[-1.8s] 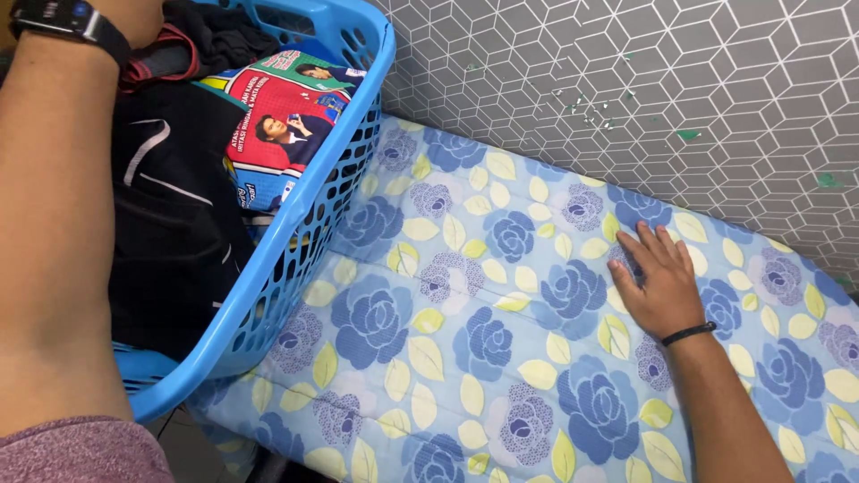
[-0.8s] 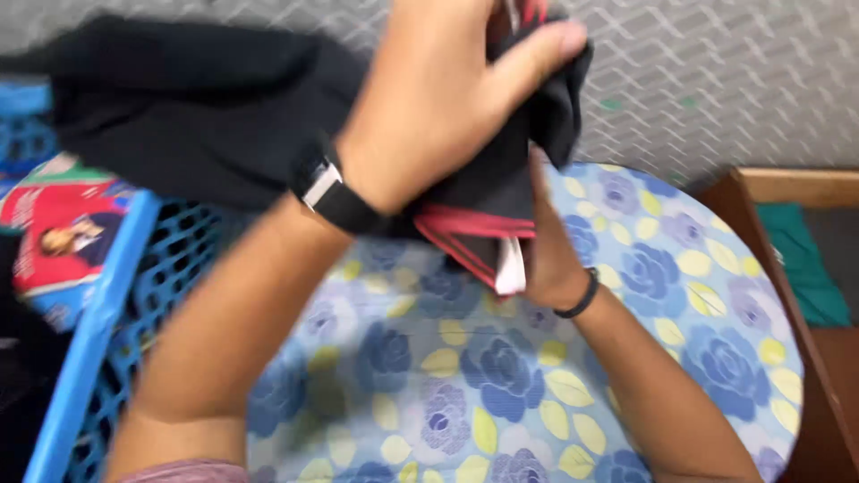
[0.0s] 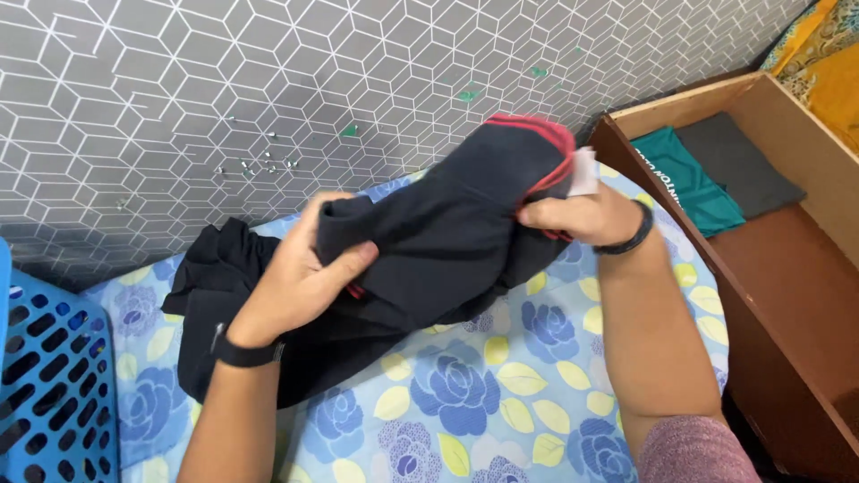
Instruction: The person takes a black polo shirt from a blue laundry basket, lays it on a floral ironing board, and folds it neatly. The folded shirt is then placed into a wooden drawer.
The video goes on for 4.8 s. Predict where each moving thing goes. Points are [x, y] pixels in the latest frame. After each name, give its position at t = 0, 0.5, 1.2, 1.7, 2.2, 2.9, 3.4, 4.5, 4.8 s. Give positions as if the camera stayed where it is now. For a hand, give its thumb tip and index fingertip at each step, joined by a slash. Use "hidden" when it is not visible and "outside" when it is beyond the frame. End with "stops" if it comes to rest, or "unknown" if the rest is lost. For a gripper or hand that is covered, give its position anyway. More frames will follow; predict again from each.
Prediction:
black polo shirt with red trim: [389, 268] [378, 312] [409, 249] [398, 239] [395, 243] [396, 383] [383, 411] [424, 373] [423, 380]
left hand: [368, 255]/[366, 209] [405, 290]/[366, 204] [293, 322]/[302, 261] [223, 285]/[230, 223] [204, 273]/[184, 266] unknown
right hand: [510, 221]/[503, 198] [454, 264]/[413, 247] [637, 74]/[612, 77] [570, 137]/[530, 105] [604, 81]/[565, 79] [627, 47]/[616, 33] [544, 84]/[540, 75] [663, 380]/[638, 343] [550, 247]/[548, 192]

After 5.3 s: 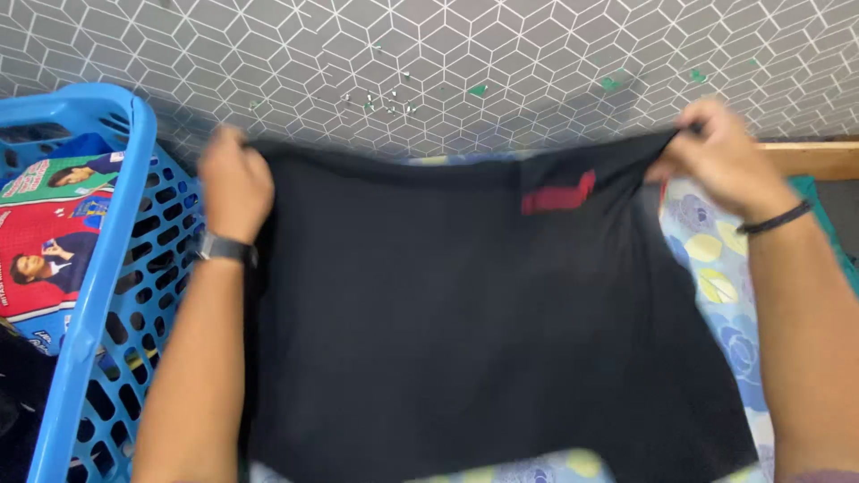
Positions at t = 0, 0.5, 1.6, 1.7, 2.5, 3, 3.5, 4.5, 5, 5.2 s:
black polo shirt with red trim: [470, 309] [493, 165] [481, 328] [482, 328] [475, 301] [471, 300] [467, 293] [473, 298] [477, 294] [475, 291]
left hand: [242, 155]/[245, 146] [175, 232]/[191, 222] [301, 196]/[294, 190] [285, 187]/[283, 185] [422, 196]/[410, 180] [325, 183]/[306, 200] [305, 160]/[287, 162] [311, 163]/[309, 152] [508, 146]/[512, 137] [506, 141]/[514, 132]
right hand: [667, 139]/[681, 124] [792, 267]/[810, 241] [627, 162]/[642, 163] [624, 149]/[635, 150] [610, 181]/[630, 186] [604, 143]/[622, 148] [679, 109]/[682, 115] [632, 139]/[649, 145] [623, 151]/[647, 158] [634, 148]/[657, 152]

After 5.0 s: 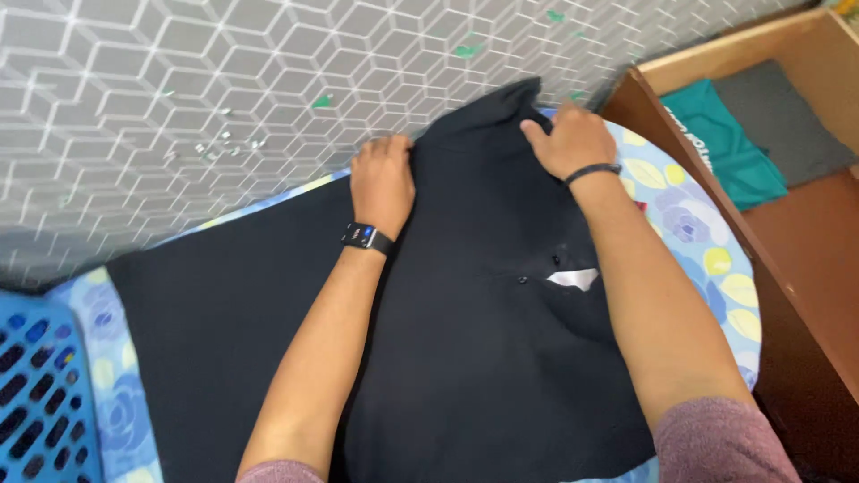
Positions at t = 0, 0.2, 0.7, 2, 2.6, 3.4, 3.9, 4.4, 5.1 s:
black polo shirt with red trim: [423, 322] [419, 320] [424, 316] [419, 311] [411, 315] [408, 343] [418, 345] [426, 346] [404, 335]
left hand: [406, 161]/[408, 151] [404, 155]/[409, 145] [425, 253]/[400, 211] [560, 284]/[551, 276] [549, 272]/[537, 269] [334, 454]/[336, 406] unknown
right hand: [528, 130]/[556, 129] [537, 124]/[562, 121] [549, 167]/[584, 175] [648, 269]/[663, 273] [629, 248]/[630, 245] [488, 323]/[483, 294] unknown

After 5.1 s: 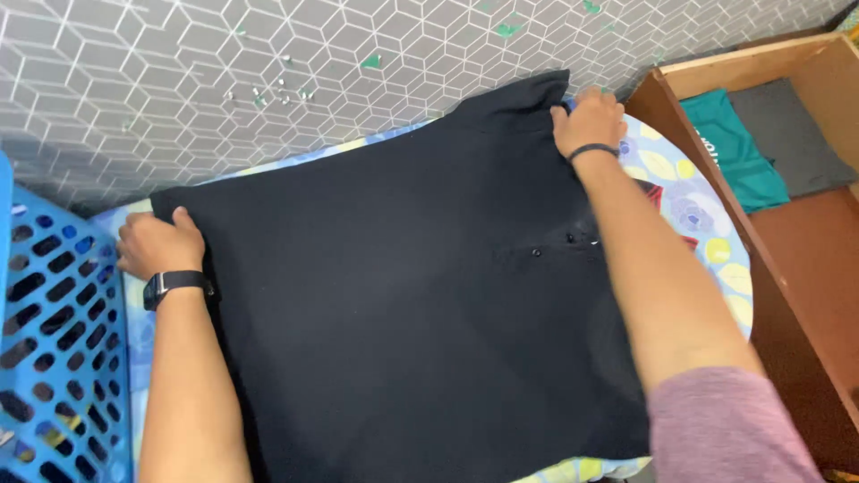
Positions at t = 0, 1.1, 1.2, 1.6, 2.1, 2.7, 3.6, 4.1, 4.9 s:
black polo shirt with red trim: [423, 295] [436, 301] [436, 301] [431, 296] [438, 296] [431, 277] [433, 286] [436, 280] [436, 288]
left hand: [178, 215]/[150, 223] [309, 212]/[288, 178] [277, 214]/[255, 182] [183, 225]/[151, 225] [238, 205]/[209, 197] [560, 256]/[558, 246] [579, 283]/[570, 240] [581, 278]/[566, 224] [493, 202]/[479, 168]
right hand: [555, 109]/[578, 104] [444, 190]/[437, 157] [468, 175]/[459, 146] [569, 125]/[599, 121] [579, 130]/[594, 131] [625, 226]/[636, 221] [640, 204]/[672, 208] [564, 132]/[590, 128] [577, 127]/[595, 128]

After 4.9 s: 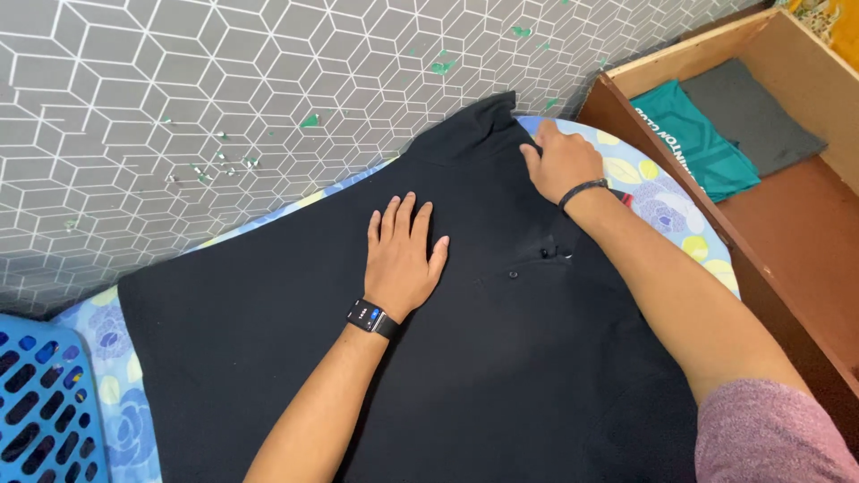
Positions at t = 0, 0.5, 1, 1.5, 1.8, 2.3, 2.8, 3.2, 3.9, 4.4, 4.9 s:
black polo shirt with red trim: [409, 329] [409, 329] [414, 332] [425, 333] [421, 330] [424, 340] [438, 383] [445, 376] stops
left hand: [447, 239]/[429, 206] [446, 238]/[429, 206] [437, 236]/[404, 199] [241, 269]/[244, 245] [180, 274]/[188, 256] [166, 323]/[157, 316] [181, 430]/[187, 381] [219, 382]/[207, 345] [237, 323]/[231, 334] [159, 329]/[158, 367] [278, 305]/[267, 295]
right hand: [522, 149]/[541, 147] [527, 136]/[543, 139] [473, 165]/[479, 157] [497, 151]/[512, 129] [507, 127]/[527, 111] [556, 139]/[557, 137] [589, 231]/[612, 235] [572, 206]/[590, 203] [555, 178]/[559, 176] [548, 176]/[561, 176] [537, 182]/[550, 181]

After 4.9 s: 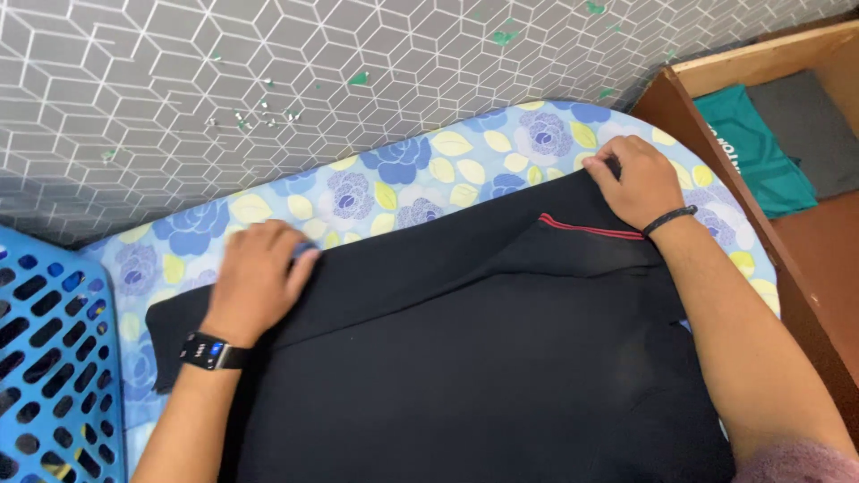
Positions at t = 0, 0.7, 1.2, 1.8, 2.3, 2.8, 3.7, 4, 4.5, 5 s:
black polo shirt with red trim: [456, 342] [469, 332] [469, 330] [466, 330] [448, 345] [444, 345] [442, 293] [440, 285] stops
left hand: [310, 251]/[300, 240] [512, 194]/[484, 199] [447, 212]/[419, 221] [433, 238]/[412, 232] [280, 276]/[259, 290] [173, 270]/[166, 310] [155, 214]/[139, 227] [345, 202]/[340, 169] [297, 221]/[286, 183] [416, 222]/[411, 194]
right hand: [588, 161]/[602, 161] [596, 157]/[612, 155] [592, 161]/[607, 160] [513, 193]/[548, 187] [552, 161]/[593, 184] [583, 165]/[615, 178] [575, 95]/[597, 96] [460, 175]/[457, 161] [539, 155]/[537, 140] [560, 206]/[569, 174]

